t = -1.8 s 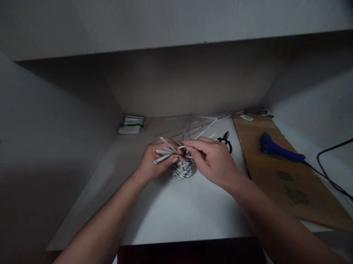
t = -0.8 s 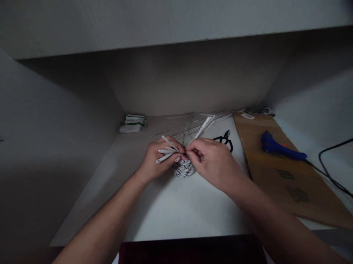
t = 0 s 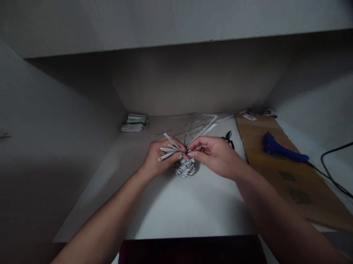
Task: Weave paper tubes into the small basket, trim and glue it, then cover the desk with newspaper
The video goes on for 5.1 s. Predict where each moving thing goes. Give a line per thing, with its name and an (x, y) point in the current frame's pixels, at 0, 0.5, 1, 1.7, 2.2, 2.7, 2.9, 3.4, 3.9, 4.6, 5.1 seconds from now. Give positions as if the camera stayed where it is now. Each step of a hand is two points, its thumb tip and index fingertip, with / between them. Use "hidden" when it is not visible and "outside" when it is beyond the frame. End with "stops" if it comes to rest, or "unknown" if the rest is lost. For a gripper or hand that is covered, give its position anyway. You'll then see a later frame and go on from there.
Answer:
right hand: (189, 154)/(187, 153) (191, 147)/(195, 150) (187, 153)/(181, 148) (193, 149)/(187, 150) (197, 150)/(191, 152) (198, 154)/(196, 158) (196, 154)/(195, 161) (193, 153)/(190, 153) (193, 149)/(188, 151) (193, 150)/(190, 154) (193, 155)/(191, 160)

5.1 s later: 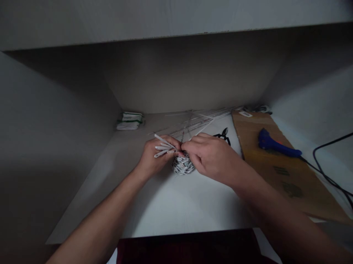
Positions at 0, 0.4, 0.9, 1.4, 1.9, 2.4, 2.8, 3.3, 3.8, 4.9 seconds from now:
right hand: (189, 152)/(187, 157) (191, 149)/(188, 151) (193, 153)/(191, 154) (192, 151)/(188, 153) (193, 153)/(187, 151) (191, 161)/(190, 159) (185, 158)/(186, 157) (183, 158)/(189, 160) (186, 150)/(187, 156) (186, 150)/(189, 156)

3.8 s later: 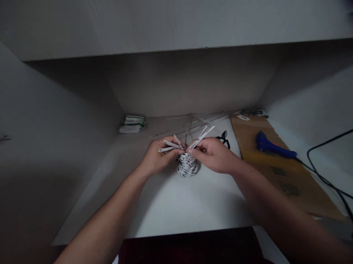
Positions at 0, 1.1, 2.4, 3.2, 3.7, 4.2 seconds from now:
right hand: (189, 151)/(190, 157) (189, 151)/(192, 157) (196, 146)/(187, 146) (196, 148)/(191, 147) (199, 149)/(194, 149) (193, 147)/(191, 147)

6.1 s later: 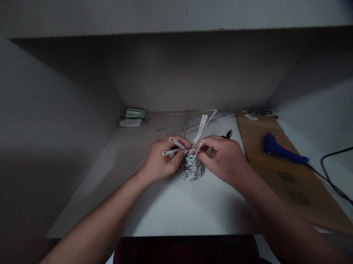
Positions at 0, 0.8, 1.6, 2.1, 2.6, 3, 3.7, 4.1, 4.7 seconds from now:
right hand: (199, 150)/(196, 152) (198, 154)/(202, 164) (193, 158)/(192, 157) (193, 154)/(192, 157) (196, 154)/(194, 163) (192, 153)/(194, 157) (193, 152)/(192, 158) (193, 153)/(192, 158) (191, 157)/(192, 157)

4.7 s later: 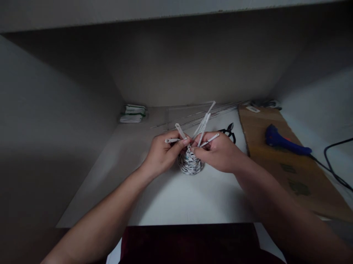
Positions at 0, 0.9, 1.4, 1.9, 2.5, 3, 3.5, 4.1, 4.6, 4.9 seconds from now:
left hand: (190, 140)/(191, 143) (190, 139)/(191, 141) (190, 140)/(192, 143) (188, 139)/(189, 142) (190, 147)/(189, 141) (190, 141)/(187, 142) (189, 139)/(186, 140) (190, 142)/(188, 139) (193, 153)/(190, 143) (189, 151)/(190, 137)
right hand: (193, 150)/(193, 151) (194, 150)/(193, 149) (192, 150)/(194, 151) (196, 148)/(194, 146) (190, 146)/(193, 145) (191, 145)/(194, 144) (192, 140)/(195, 140) (189, 141)/(192, 141) (192, 137)/(186, 141) (211, 121)/(206, 136)

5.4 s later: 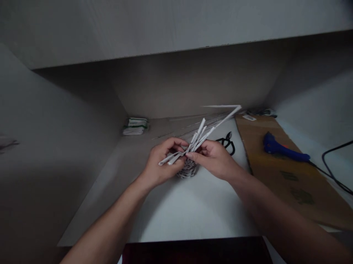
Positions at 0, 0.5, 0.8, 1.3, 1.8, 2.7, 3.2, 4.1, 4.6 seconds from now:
small woven paper basket: (188, 166) (188, 166) (186, 166) (185, 166) (183, 166) (184, 160) (188, 164) (185, 165) (182, 165)
left hand: (183, 159)/(187, 146) (186, 158)/(186, 143) (186, 155)/(184, 143) (186, 154)/(184, 151) (186, 152)/(178, 152) (181, 149)/(181, 154) (186, 156)/(187, 161) (187, 152)/(180, 152) (184, 153)/(183, 150)
right hand: (187, 154)/(186, 149) (187, 152)/(187, 152) (188, 151)/(189, 151) (188, 150)/(188, 151) (187, 150)/(189, 152) (187, 148)/(185, 149) (191, 146)/(187, 147) (191, 152)/(190, 145) (188, 149)/(189, 147)

